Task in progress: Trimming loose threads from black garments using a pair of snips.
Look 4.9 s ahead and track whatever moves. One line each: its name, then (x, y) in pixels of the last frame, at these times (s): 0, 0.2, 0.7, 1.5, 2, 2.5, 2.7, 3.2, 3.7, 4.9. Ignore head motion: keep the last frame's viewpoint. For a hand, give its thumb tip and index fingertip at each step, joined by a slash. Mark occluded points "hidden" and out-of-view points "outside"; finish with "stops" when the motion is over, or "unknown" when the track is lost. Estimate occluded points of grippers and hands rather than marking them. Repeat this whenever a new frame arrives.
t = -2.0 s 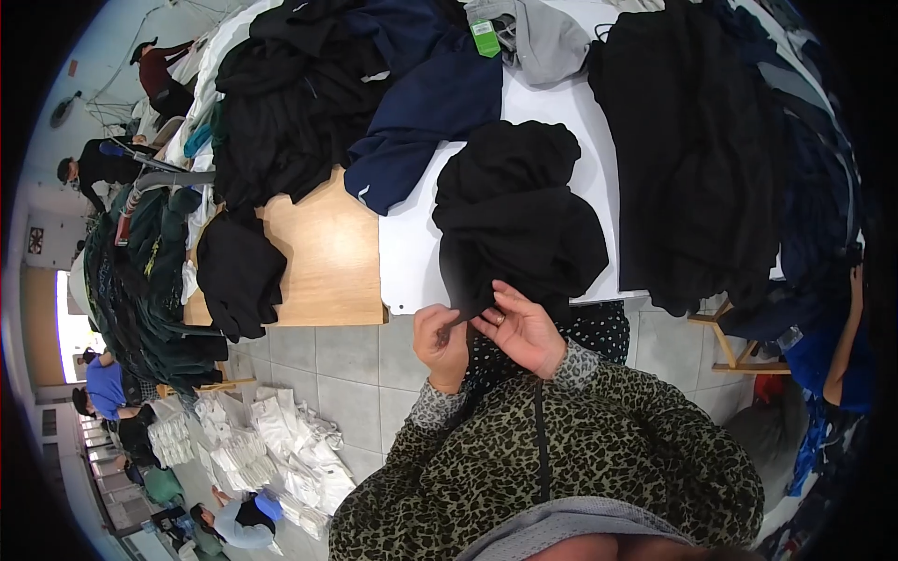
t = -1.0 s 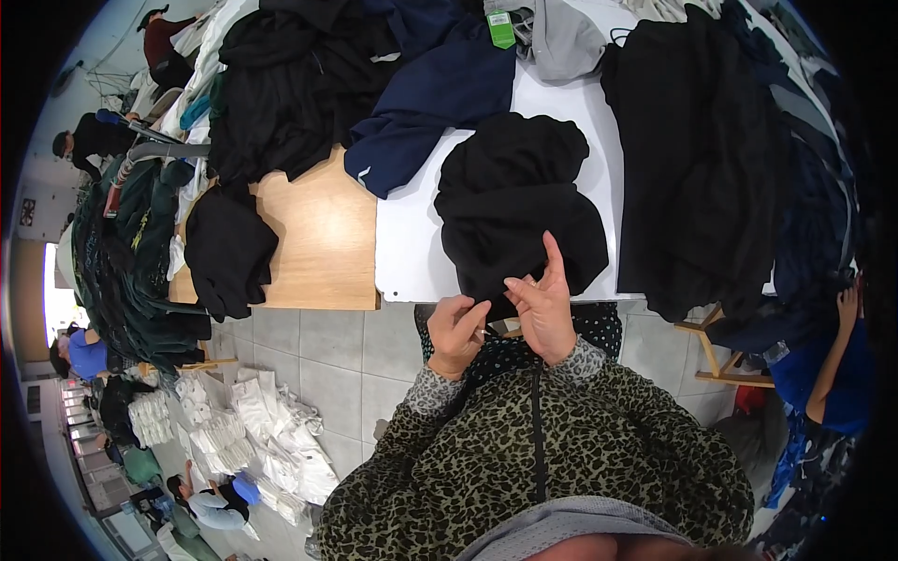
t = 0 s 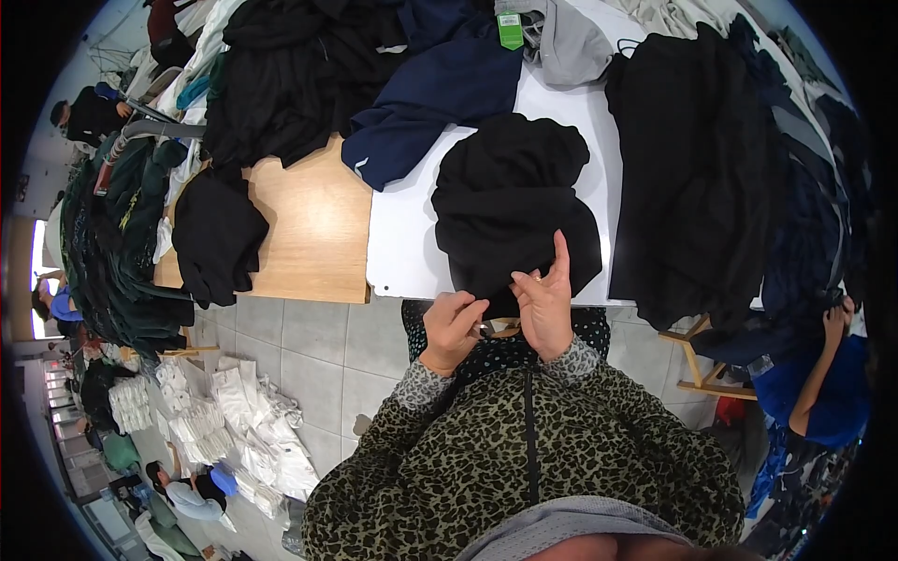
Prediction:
black shorts with white logo: (511, 208) (511, 211) (505, 219) (495, 216) (492, 219) (494, 218) (495, 219) stops
red-handled thread snips: (480, 328) (466, 321) (432, 302) (382, 274) (405, 293) (453, 314) (476, 324) (456, 324) (436, 319) (482, 313)
left hand: (474, 310)/(483, 299) (406, 284)/(405, 278) (416, 288)/(412, 278) (397, 259)/(395, 254) (417, 284)/(409, 276) (501, 305)/(508, 291) (487, 300)/(488, 299) (455, 296)/(465, 293) (434, 292)/(442, 287) (481, 308)/(478, 293)
right hand: (517, 275)/(552, 233) (504, 297)/(502, 270) (576, 298)/(584, 281) (560, 296)/(563, 284) (562, 297)/(570, 295) (582, 305)/(595, 285) (600, 292)/(605, 274) (620, 289)/(623, 269) (629, 285)/(630, 261) (598, 252)/(608, 229)

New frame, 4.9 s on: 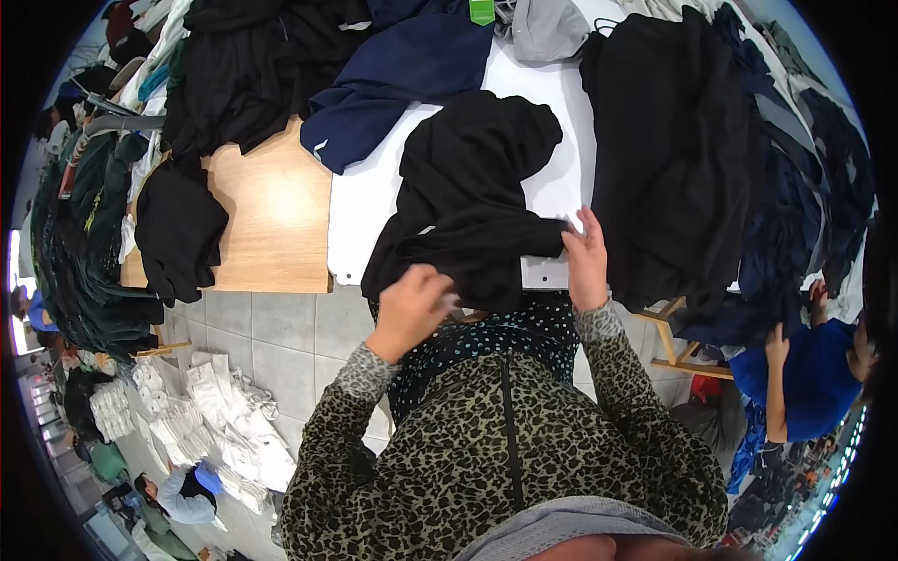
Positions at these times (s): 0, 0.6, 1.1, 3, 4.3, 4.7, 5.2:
black shorts with white logo: (466, 203) (466, 198) (468, 193) (532, 228) (435, 50) (433, 203) (428, 204)
red-handled thread snips: (449, 300) hidden hidden hidden hidden (344, 285) (348, 245)
left hand: (447, 294)/(444, 279) (473, 296)/(470, 281) (448, 265)/(441, 256) (323, 218)/(319, 213) (216, 233)/(211, 223) (348, 286)/(350, 275) (358, 239)/(351, 228)
right hand: (569, 234)/(580, 209) (521, 261)/(518, 270) (529, 239)/(527, 247) (736, 140)/(733, 136) (680, 43)/(676, 39) (586, 223)/(585, 220) (522, 170)/(525, 172)

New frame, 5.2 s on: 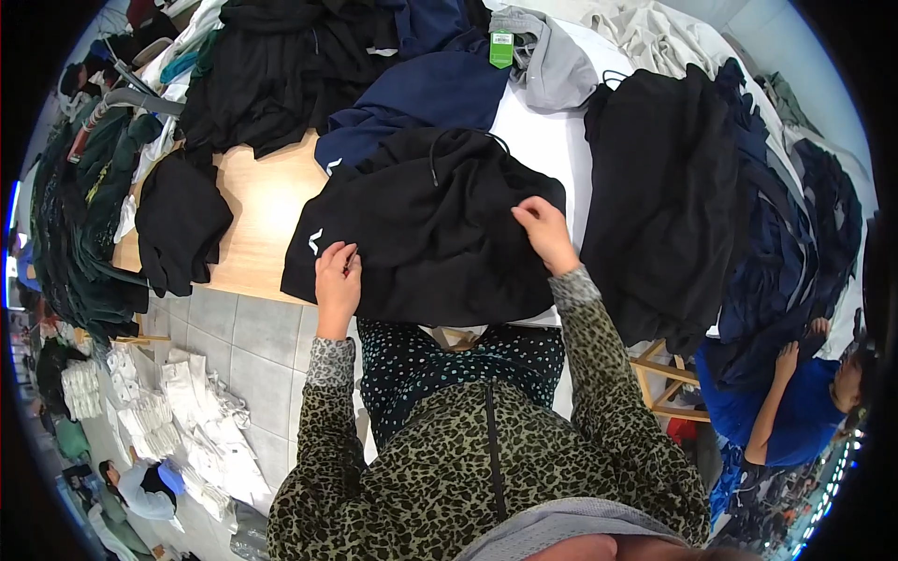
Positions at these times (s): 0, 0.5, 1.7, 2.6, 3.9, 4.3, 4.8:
red-handled thread snips: (347, 262) (357, 261) (360, 274) (470, 275) (403, 281) (400, 259) (372, 240)
left hand: (357, 258)/(352, 247) (369, 261)/(355, 247) (366, 273)/(364, 259) (468, 285)/(464, 269) (396, 274)/(398, 265) (424, 260)/(425, 254) (402, 237)/(405, 231)
right hand: (519, 210)/(521, 212) (545, 277)/(539, 256) (554, 291)/(560, 256) (482, 318)/(470, 306) (573, 246)/(559, 236) (510, 299)/(516, 269) (566, 231)/(561, 231)

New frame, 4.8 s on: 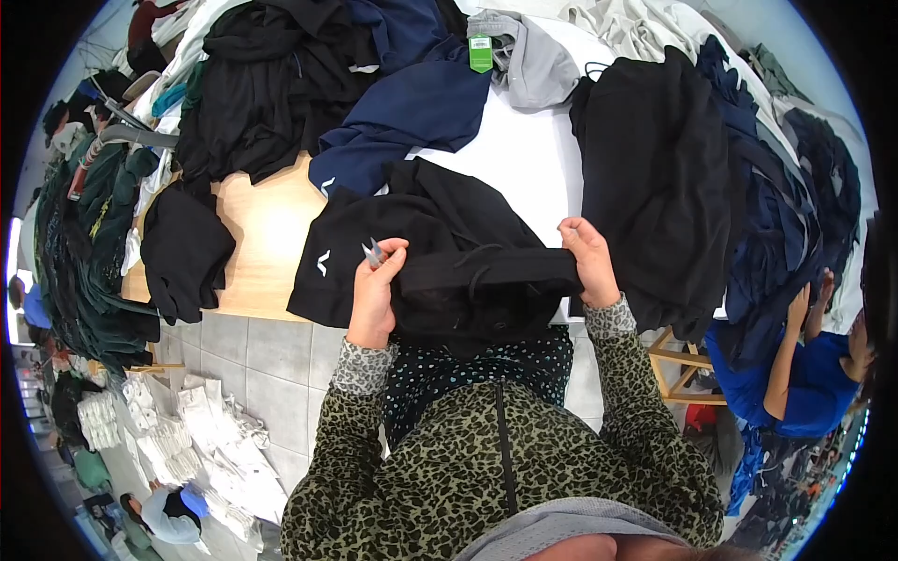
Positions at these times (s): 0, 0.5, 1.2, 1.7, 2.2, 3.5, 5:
black shorts with white logo: (438, 252) (436, 254) (414, 241) (425, 237) (443, 257) (444, 250) (462, 265)
red-handled thread snips: (373, 254) (361, 262) (386, 261) (407, 260) hidden hidden hidden
left hand: (402, 249)/(404, 242) (388, 252)/(385, 243) (480, 265)/(485, 245) (437, 257)/(442, 257) (375, 250)/(377, 252) (410, 262)/(409, 250) (381, 258)/(370, 270)
right hand: (563, 228)/(557, 228) (591, 219)/(586, 225) (506, 238)/(510, 236) (511, 289)/(523, 281) (604, 237)/(598, 267) (546, 241)/(533, 280) (597, 244)/(598, 260)

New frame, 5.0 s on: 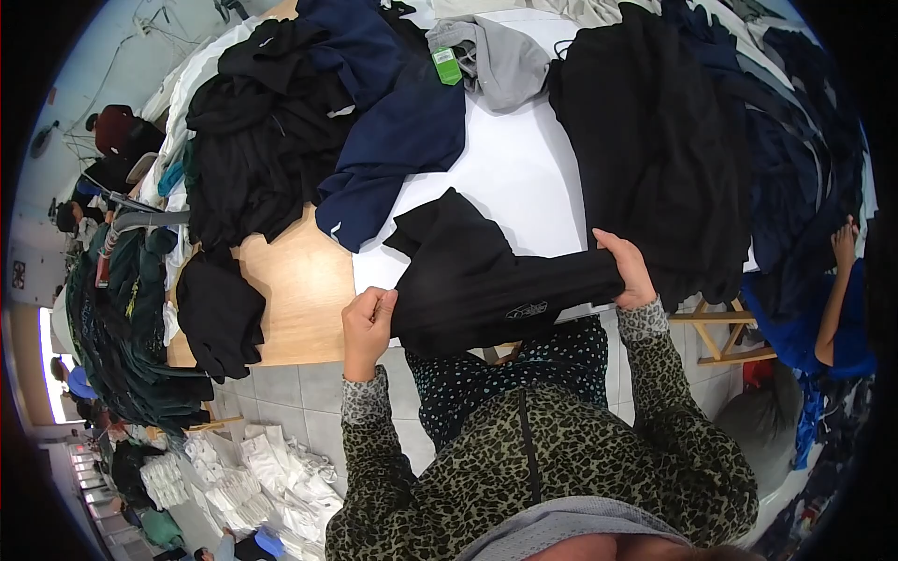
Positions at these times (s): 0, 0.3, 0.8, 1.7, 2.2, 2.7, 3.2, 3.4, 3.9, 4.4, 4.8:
black shorts with white logo: (470, 280) (471, 281) (474, 276) (472, 271) (470, 250) (487, 279) (487, 287) (487, 287) (464, 250) stops
red-handled thread snips: hidden hidden hidden hidden hidden hidden (484, 248) (479, 246) (482, 274) stops
left hand: (394, 290)/(387, 303) (397, 290)/(390, 303) (421, 269)/(423, 284) (436, 264)/(432, 257) (501, 276)/(500, 267) (486, 259)/(482, 258) (490, 254)/(485, 255) (487, 252)/(482, 253) (488, 290)/(475, 254) (497, 287)/(481, 265) (496, 287)/(481, 266)
right hand: (599, 229)/(605, 245) (600, 230)/(603, 250) (551, 231)/(558, 239) (498, 284)/(518, 281) (495, 295)/(508, 288) (493, 284)/(495, 283) (491, 291)/(501, 284) (492, 290)/(501, 285) (500, 276)/(517, 273) stops

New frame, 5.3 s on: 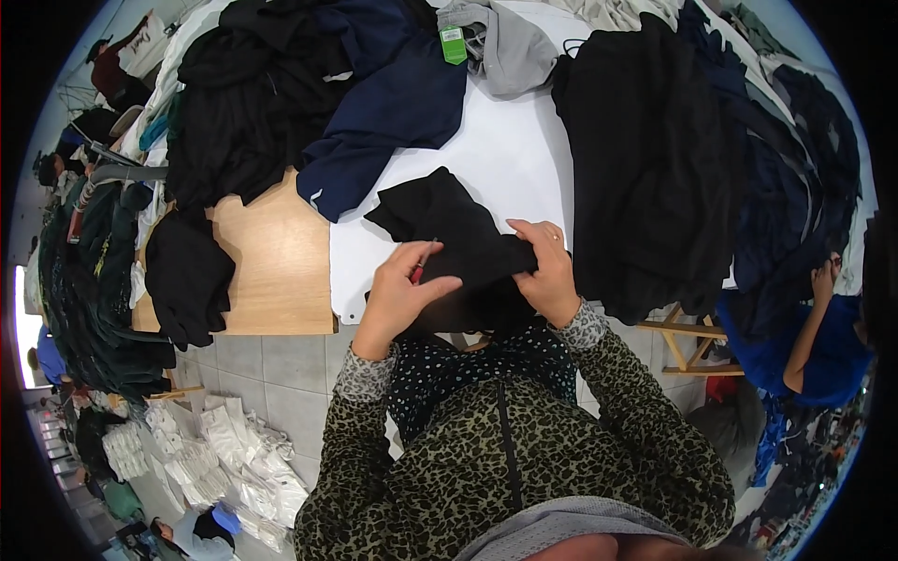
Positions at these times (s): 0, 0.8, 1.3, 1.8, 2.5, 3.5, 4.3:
black shorts with white logo: (460, 252) (460, 261) (457, 260) (451, 257) (446, 254) (435, 250) (437, 251)
red-handled thread snips: (420, 266) (421, 277) (409, 281) (433, 287) hidden (472, 254) (477, 284)
left hand: (453, 281)/(437, 248) (442, 281)/(434, 279) (442, 285)/(436, 277) (462, 303)/(456, 284) (499, 299)/(495, 278) (491, 265)/(487, 271) (485, 301)/(472, 277)
right hand: (516, 261)/(511, 227) (502, 313)/(510, 264) (506, 299)/(511, 277) (510, 297)/(506, 275) (506, 293)/(506, 281) (502, 284)/(502, 276) (506, 284)/(505, 275)

